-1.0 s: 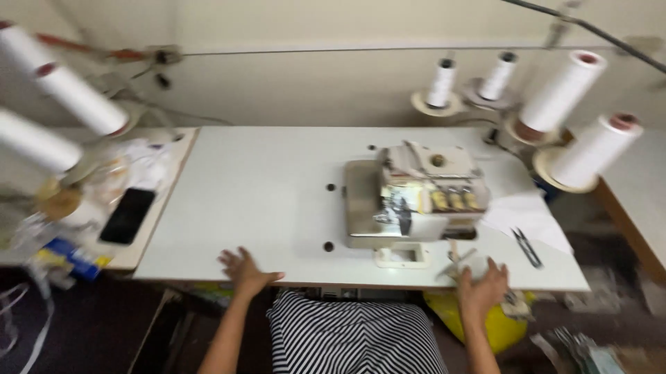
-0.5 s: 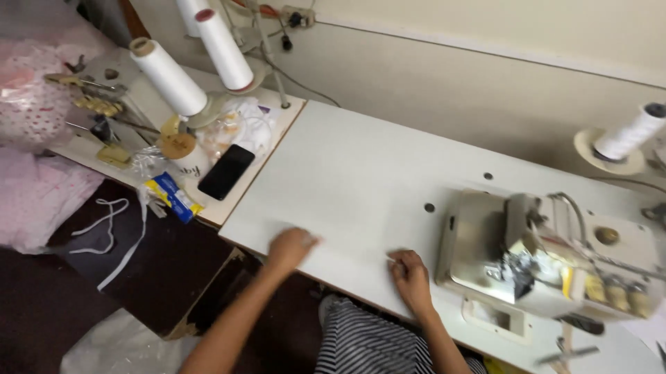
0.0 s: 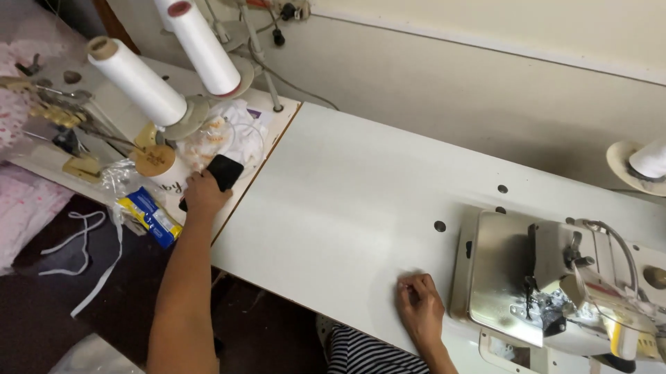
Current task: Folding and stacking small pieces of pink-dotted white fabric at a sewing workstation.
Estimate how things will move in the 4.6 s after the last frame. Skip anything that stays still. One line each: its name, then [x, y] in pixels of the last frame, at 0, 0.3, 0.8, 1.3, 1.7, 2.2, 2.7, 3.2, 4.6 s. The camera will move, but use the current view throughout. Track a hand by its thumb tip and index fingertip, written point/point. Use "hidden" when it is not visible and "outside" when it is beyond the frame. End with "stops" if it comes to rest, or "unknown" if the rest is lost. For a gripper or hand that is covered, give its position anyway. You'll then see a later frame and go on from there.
black smartphone: [212, 183] [209, 184] [187, 180] [198, 145] [201, 143] [206, 144] [207, 154] stops
left hand: [231, 191]/[204, 174] [235, 189]/[194, 164] [211, 175]/[160, 170] [218, 138]/[164, 139] [222, 136]/[162, 135] [233, 148]/[168, 144] [273, 261]/[223, 249] [307, 296]/[289, 275] outside

